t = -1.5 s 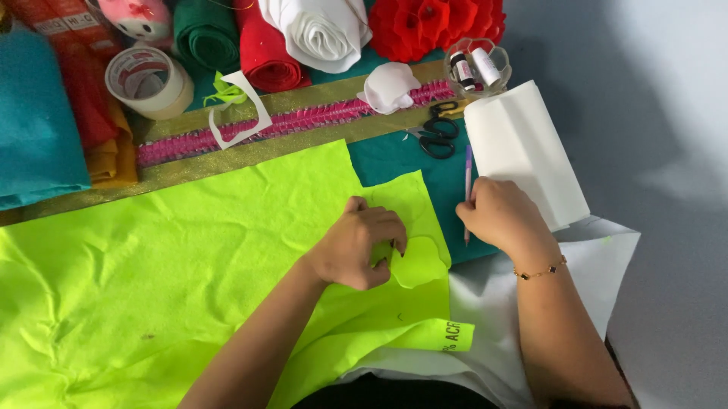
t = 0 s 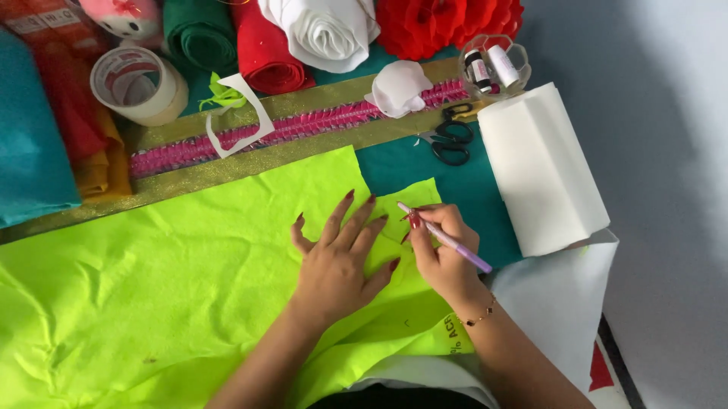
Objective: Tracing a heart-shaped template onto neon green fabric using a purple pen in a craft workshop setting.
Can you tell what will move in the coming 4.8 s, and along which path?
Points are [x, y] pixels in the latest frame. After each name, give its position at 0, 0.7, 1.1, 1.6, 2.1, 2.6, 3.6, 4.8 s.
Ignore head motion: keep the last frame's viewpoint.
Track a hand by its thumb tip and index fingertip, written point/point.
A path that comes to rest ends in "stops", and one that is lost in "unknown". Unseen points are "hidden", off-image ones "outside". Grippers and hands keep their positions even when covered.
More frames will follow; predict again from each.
purple pen: [445, 237] [457, 217] [509, 209] [435, 243] [427, 244] [432, 244] stops
neon green heart-shaped template: [386, 251] [381, 253] [397, 262] [390, 243] stops
left hand: [391, 258]/[382, 222] [395, 272]/[372, 228] [383, 243]/[378, 247] [400, 243]/[368, 226] [402, 245]/[366, 227] [401, 243]/[372, 204] stops
right hand: [416, 219]/[417, 219] [438, 207]/[435, 191] [494, 203]/[482, 195] [411, 224]/[406, 220] [407, 225]/[399, 222] [410, 224]/[406, 221] stops

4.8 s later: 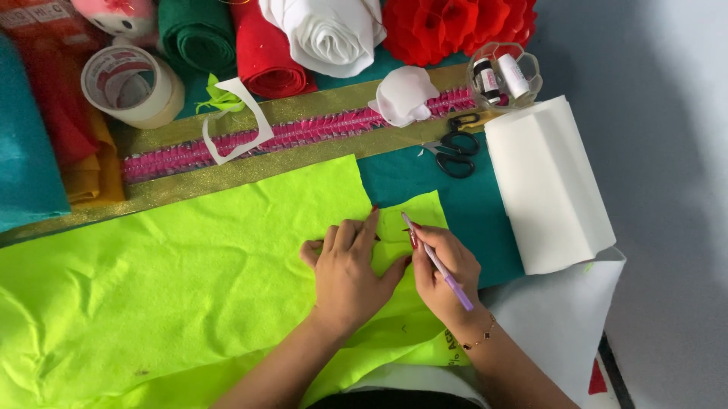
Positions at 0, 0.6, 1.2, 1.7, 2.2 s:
purple pen: [438, 262] [474, 242] [490, 234] [465, 223] [466, 220]
neon green heart-shaped template: [392, 254] [396, 263] [415, 256] [419, 230] [418, 226]
left hand: [405, 257]/[374, 215] [382, 286]/[368, 210] [393, 240]/[386, 244] [426, 261]/[415, 239] [418, 248]/[407, 218]
right hand: [417, 239]/[411, 234] [447, 224]/[441, 219] [453, 232]/[466, 218] [430, 217]/[448, 214] [432, 209]/[449, 209]

